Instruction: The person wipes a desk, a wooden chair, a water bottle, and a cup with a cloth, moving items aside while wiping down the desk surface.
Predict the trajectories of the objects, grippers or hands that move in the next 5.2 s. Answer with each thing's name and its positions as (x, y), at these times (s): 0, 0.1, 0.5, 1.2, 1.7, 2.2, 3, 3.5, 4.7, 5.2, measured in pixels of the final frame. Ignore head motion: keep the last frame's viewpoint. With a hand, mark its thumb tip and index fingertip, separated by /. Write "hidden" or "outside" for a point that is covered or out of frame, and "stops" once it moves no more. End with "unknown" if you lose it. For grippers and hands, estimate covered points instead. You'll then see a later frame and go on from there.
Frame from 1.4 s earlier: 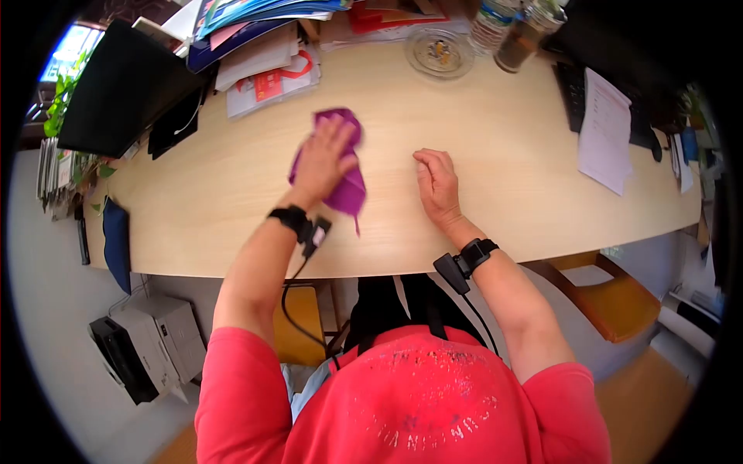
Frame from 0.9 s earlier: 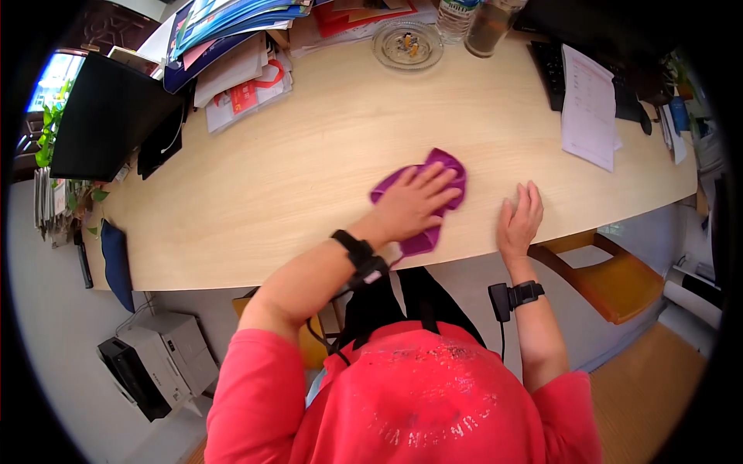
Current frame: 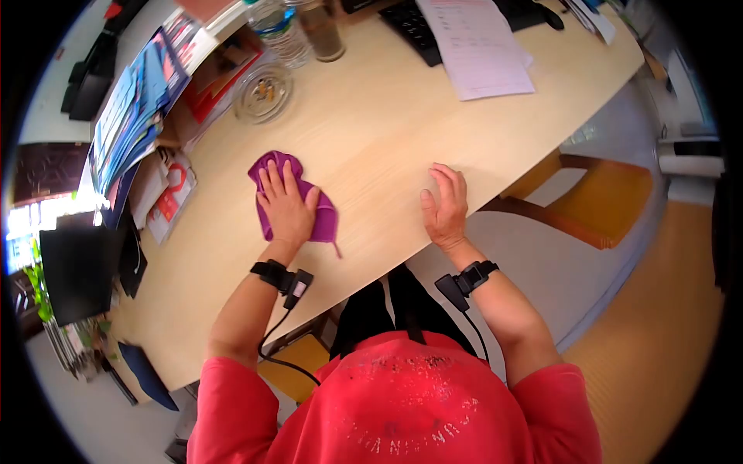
purple cloth: (291, 197) (325, 185) (439, 174) (442, 194) (301, 285) (204, 338) (188, 315) (153, 327) (486, 342) (638, 324)
left hand: (316, 189)/(292, 161) (349, 177)/(329, 144) (459, 197)/(468, 161) (459, 224)/(473, 191) (322, 310)/(326, 279) (216, 329)/(194, 314) (198, 316)/(180, 296) (149, 315)/(141, 317) (468, 332)/(498, 304) (642, 337)/(643, 302)
right hand: (424, 190)/(434, 171) (427, 191)/(438, 171) (493, 205)/(498, 189) (523, 265)/(525, 254) (495, 247)/(495, 232) (375, 275)/(371, 249) (377, 265)/(375, 239) (379, 264)/(376, 239) (535, 358)/(536, 354) (460, 402)/(461, 403)

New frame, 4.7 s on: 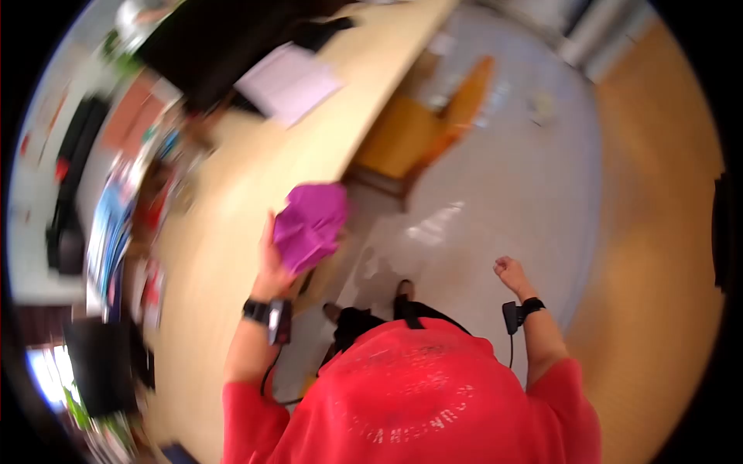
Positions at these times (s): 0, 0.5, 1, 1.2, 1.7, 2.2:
purple cloth: (310, 225) (466, 132) (498, 45) (512, 37) (511, 21) (490, 4)
left hand: (264, 210)/(301, 199) (460, 130)/(466, 120) (502, 45)/(495, 44) (514, 38)/(511, 38) (515, 22)/(510, 22) (493, 3)/(487, 5)
right hand: (480, 260)/(482, 257) (478, 359)/(480, 359) (531, 255)/(531, 257) (553, 221)/(550, 225) (559, 175)/(560, 179) (536, 80)/(535, 82)

